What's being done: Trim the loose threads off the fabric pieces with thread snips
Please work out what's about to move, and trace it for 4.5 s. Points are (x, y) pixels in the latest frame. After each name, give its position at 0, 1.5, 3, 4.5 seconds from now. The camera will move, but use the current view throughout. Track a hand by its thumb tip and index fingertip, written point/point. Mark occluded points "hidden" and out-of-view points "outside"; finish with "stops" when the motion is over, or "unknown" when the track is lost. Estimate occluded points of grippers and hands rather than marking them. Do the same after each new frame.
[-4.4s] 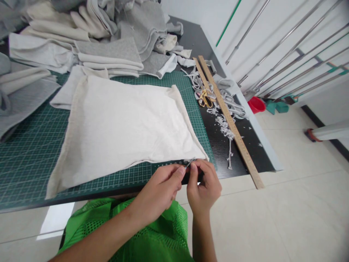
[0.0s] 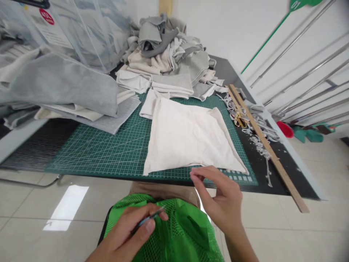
cream white fabric piece: (191, 137) (188, 133) (183, 125) (185, 127)
blue-handled thread snips: (150, 218) (139, 158) (149, 159) (149, 161)
left hand: (153, 217)/(159, 212) (134, 164)/(146, 152) (147, 163)/(151, 150) (143, 165)/(150, 152)
right hand: (195, 178)/(191, 174) (150, 161)/(144, 160) (157, 157)/(153, 152) (157, 157)/(154, 153)

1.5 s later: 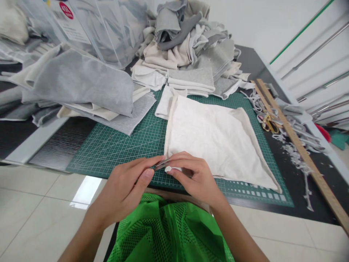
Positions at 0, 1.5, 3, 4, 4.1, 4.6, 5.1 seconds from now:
cream white fabric piece: (215, 142) (209, 133) (211, 135) (214, 136) (215, 135) (229, 152) (235, 152)
blue-handled thread snips: (156, 167) (167, 169) (167, 171) (150, 161) (148, 159) (309, 102) hidden
left hand: (151, 173)/(163, 159) (165, 173)/(169, 158) (161, 174)/(168, 161) (149, 164)/(157, 153) (147, 162)/(155, 150) outside/(277, 103) unknown
right hand: (168, 171)/(162, 169) (177, 168)/(173, 163) (177, 167)/(174, 164) (176, 168)/(173, 166) stops

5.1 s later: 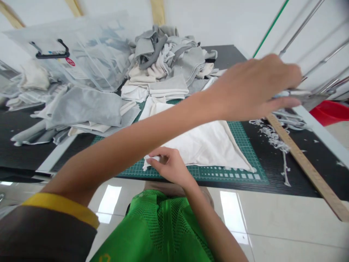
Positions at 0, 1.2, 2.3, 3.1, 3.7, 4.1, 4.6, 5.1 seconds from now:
cream white fabric piece: (201, 140) (176, 128) (176, 128) (177, 129) (178, 129) (179, 129) (183, 129) (193, 145)
blue-handled thread snips: hidden (143, 160) (145, 160) (146, 159) (146, 158) (146, 158) (152, 150) (200, 127)
right hand: (148, 160)/(146, 159) (151, 157)/(145, 153) (151, 158)/(146, 153) (151, 158)/(148, 153) (152, 157)/(148, 153) (152, 156)/(148, 154) (159, 150)/(157, 148) (208, 132)/(208, 134)

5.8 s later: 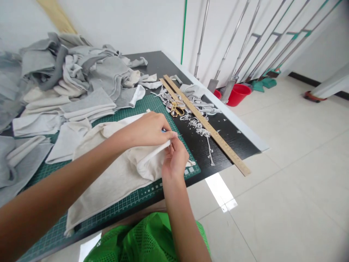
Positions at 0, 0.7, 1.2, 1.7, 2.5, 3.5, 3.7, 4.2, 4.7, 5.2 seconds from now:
cream white fabric piece: (130, 164) (99, 156) (81, 158) (77, 158) (76, 159) (79, 160) stops
blue-handled thread snips: (165, 130) (68, 163) (50, 179) (45, 194) (52, 194) (56, 195) (57, 194) (52, 197) stops
left hand: (173, 131)/(172, 135) (76, 164)/(93, 159) (53, 185)/(72, 173) (50, 199)/(70, 178) (58, 198)/(66, 178) (61, 195)/(77, 181) (62, 196)/(77, 182) (59, 199)/(72, 186) (58, 197)/(72, 185) (59, 196)/(72, 186)
right hand: (173, 135)/(173, 135) (101, 170)/(96, 170) (76, 188)/(58, 190) (73, 191)/(53, 193) (73, 190)/(56, 191) (79, 189)/(59, 190) (79, 189)/(57, 190) (77, 190)/(58, 192) stops

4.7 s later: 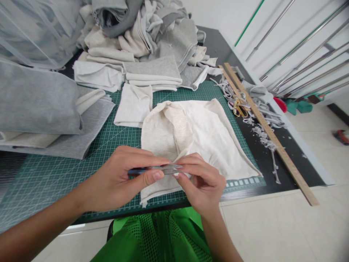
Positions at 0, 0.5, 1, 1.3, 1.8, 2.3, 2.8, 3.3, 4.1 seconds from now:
cream white fabric piece: (193, 142) (193, 143) (194, 143) (202, 143) (217, 153) (213, 154) (212, 148) (195, 149) (194, 152)
blue-handled thread snips: (154, 170) (154, 170) (154, 167) (161, 159) (266, 120) (292, 115) (174, 103) (145, 130) (141, 124)
left hand: (163, 173)/(175, 165) (164, 172)/(175, 165) (163, 169)/(173, 163) (174, 161)/(182, 154) (289, 125)/(271, 123) (298, 122)/(301, 113) (187, 112)/(188, 92) (153, 134)/(157, 122) (148, 130)/(150, 116)
right hand: (175, 172)/(174, 171) (175, 172)/(174, 172) (174, 172)/(174, 172) (173, 171)/(172, 172) (170, 171)/(168, 173) (167, 173)/(164, 174) (178, 167)/(175, 166) (170, 170)/(165, 168) (181, 178)/(171, 177)

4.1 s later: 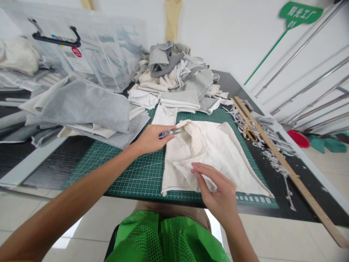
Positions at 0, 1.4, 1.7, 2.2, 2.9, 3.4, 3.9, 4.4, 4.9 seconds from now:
blue-handled thread snips: (170, 132) (127, 198) (140, 194) (156, 188) (164, 186) stops
left hand: (174, 137)/(176, 128) (133, 199)/(138, 182) (144, 195)/(151, 178) (158, 191)/(165, 172) (162, 188)/(173, 171) (161, 187)/(168, 173) stops
right hand: (197, 175)/(190, 171) (165, 187)/(160, 187) (171, 181)/(165, 182) (173, 179)/(167, 178) (175, 179)/(169, 181) (177, 179)/(173, 183) stops

